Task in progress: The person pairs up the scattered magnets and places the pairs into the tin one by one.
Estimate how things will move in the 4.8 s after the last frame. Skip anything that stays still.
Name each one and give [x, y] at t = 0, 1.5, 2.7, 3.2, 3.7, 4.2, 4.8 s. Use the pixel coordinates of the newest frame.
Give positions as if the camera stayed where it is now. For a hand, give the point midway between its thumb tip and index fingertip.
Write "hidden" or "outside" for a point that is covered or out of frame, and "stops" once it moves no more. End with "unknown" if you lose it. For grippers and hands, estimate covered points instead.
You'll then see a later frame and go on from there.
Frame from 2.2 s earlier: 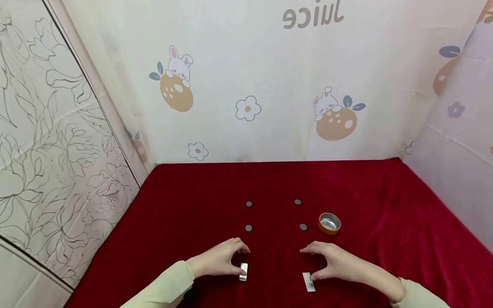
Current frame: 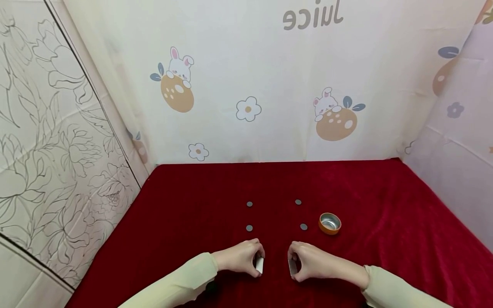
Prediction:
silver rectangular magnet: [260, 265] [269, 260] [275, 257] [287, 239] [298, 224] [310, 217] [320, 218]
silver rectangular magnet: [293, 268] [276, 261] [282, 259] [294, 240] [305, 223] [317, 216] [326, 217]
left hand: [270, 269] [277, 263] [283, 257] [294, 239] [307, 223] [318, 216] [328, 216]
right hand: [301, 272] [285, 265] [316, 234] [335, 221] [340, 220] stops

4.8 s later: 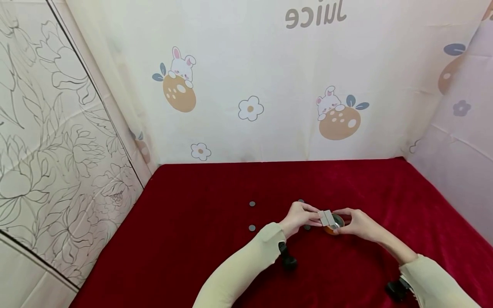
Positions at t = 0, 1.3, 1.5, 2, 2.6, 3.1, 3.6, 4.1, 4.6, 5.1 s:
left hand: [331, 216] [335, 220] [335, 221] [335, 221] [327, 218] [308, 216] [283, 217] [264, 224] [260, 228] [261, 230]
right hand: [342, 223] [340, 224] [341, 224] [341, 224] [339, 221] [325, 218] [315, 220] [312, 225] stops

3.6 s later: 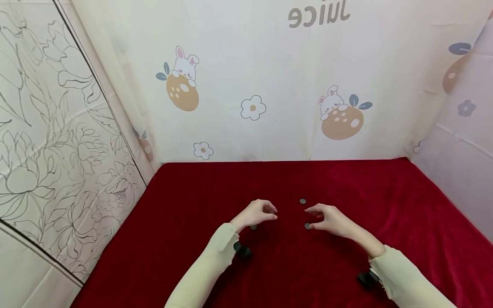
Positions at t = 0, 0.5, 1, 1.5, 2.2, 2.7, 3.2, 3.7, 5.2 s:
dark round magnet: [253, 227] [253, 227] [253, 227] [254, 226] [258, 227] [268, 228] [274, 228] [277, 228] [282, 228]
dark round magnet: [308, 226] [308, 226] [308, 226] [307, 226] [305, 227] [296, 227] [288, 227] [284, 228] [286, 230]
left hand: [285, 216] [266, 223] [261, 227] [263, 229] [267, 230] [277, 231] [283, 232] [286, 231] [294, 232]
right hand: [317, 220] [314, 224] [312, 227] [314, 228] [311, 228] [303, 229] [296, 229] [291, 230] [317, 216]

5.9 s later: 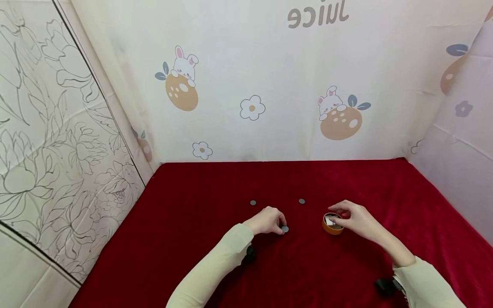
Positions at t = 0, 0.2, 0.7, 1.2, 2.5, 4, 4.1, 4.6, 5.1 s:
dark round magnet: [282, 228] [288, 226] [300, 224] [310, 222] [328, 218] hidden hidden hidden hidden
dark round magnet: [285, 229] [290, 227] [302, 225] [313, 222] [331, 219] hidden hidden hidden hidden
left hand: [294, 231] [299, 229] [310, 228] [320, 226] [339, 221] [319, 212] [315, 211] [295, 205] [273, 200]
right hand: [339, 216] [343, 218] [345, 220] [343, 224] [343, 224] [334, 214] [332, 214] [318, 207] [312, 203]

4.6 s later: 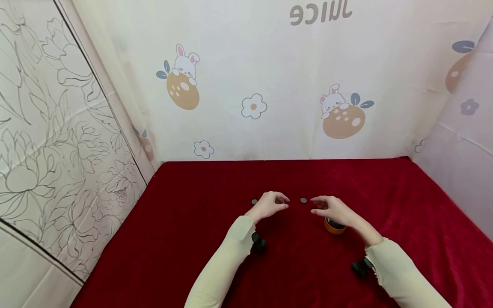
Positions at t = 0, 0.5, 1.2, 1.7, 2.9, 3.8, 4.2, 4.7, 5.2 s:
dark round magnet: [254, 202] [254, 202] [254, 202] [255, 202] [270, 210] [280, 213] [282, 213] [283, 214] [287, 216]
dark round magnet: [303, 200] [303, 200] [303, 200] [304, 201] [291, 209] [286, 213] [286, 214] [287, 216] [289, 217]
left hand: [297, 205] [275, 199] [264, 201] [264, 204] [280, 212] [290, 216] [292, 216] [295, 217] [297, 219]
right hand: [320, 207] [314, 202] [311, 201] [312, 203] [299, 210] [294, 215] [295, 214] [308, 209] [325, 209]

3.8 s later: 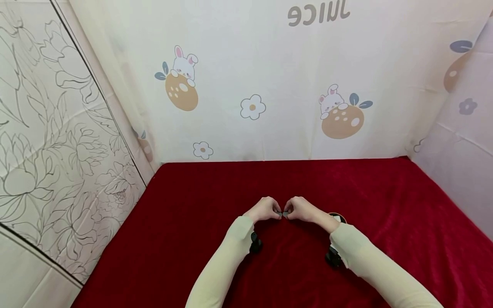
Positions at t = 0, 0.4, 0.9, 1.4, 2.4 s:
dark round magnet: [280, 214] [281, 214] [282, 215] [286, 217] [310, 215]
dark round magnet: [285, 214] [286, 215] [286, 217] [288, 218] [313, 215]
left hand: [290, 217] [291, 216] [295, 218] [296, 219] [321, 218]
right hand: [294, 215] [295, 214] [308, 210] [324, 210] [348, 220]

